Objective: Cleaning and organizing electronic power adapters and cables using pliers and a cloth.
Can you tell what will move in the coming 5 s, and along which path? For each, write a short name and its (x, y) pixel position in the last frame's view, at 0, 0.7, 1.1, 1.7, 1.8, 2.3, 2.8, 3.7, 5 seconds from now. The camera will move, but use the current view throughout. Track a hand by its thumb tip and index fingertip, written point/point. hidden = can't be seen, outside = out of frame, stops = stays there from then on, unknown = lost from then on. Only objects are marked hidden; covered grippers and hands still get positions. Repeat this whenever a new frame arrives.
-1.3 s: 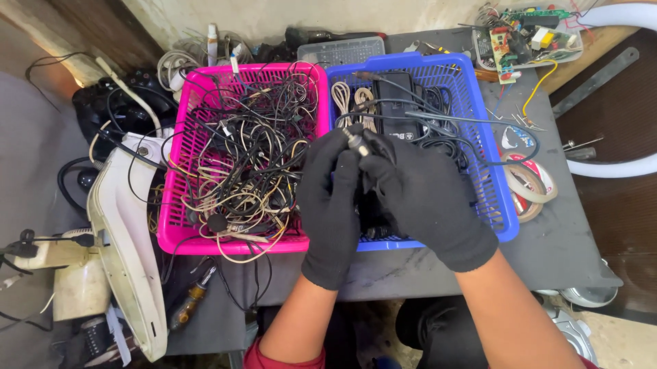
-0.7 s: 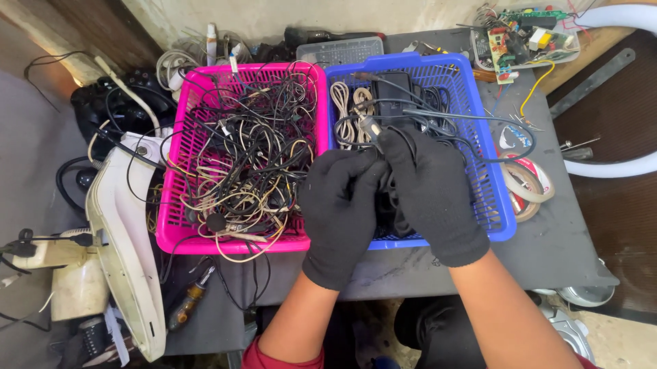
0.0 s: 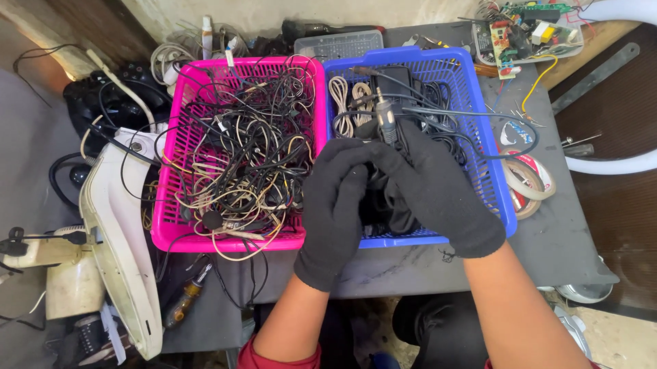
black cable with silver plug: (387, 125) (379, 163) (352, 158) (357, 156) (355, 153) (349, 146) (343, 139) (360, 152) (356, 152)
black cleaning cloth: (393, 202) (391, 210) (398, 191) (393, 158) (390, 157) (381, 167) (363, 167) (392, 163) (405, 163)
left hand: (355, 162)/(374, 145) (368, 150)/(379, 131) (340, 149)/(363, 142) (350, 152)/(369, 151) (348, 150)/(366, 157) (347, 148)/(366, 138) (342, 143)/(358, 134) (353, 144)/(366, 133) (341, 143)/(358, 132)
right hand: (379, 137)/(372, 143) (373, 175)/(371, 190) (379, 170)/(382, 146) (371, 153)/(372, 140) (383, 158)/(369, 138) (368, 154)/(369, 145) (387, 178)/(357, 141) (414, 167)/(397, 146) (418, 163)/(398, 126)

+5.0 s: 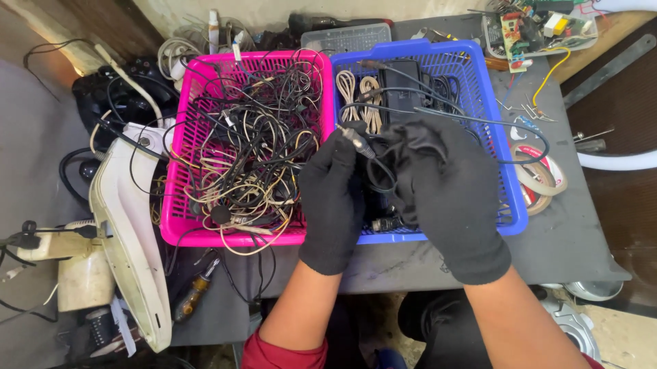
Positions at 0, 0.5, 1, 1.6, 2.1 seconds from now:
black cleaning cloth: (413, 159) (359, 144) (390, 155) (375, 153) (375, 157)
right hand: (427, 159)/(406, 121) (353, 161)/(357, 100) (397, 145)/(390, 125) (371, 155)/(368, 121) (381, 147)/(369, 116)

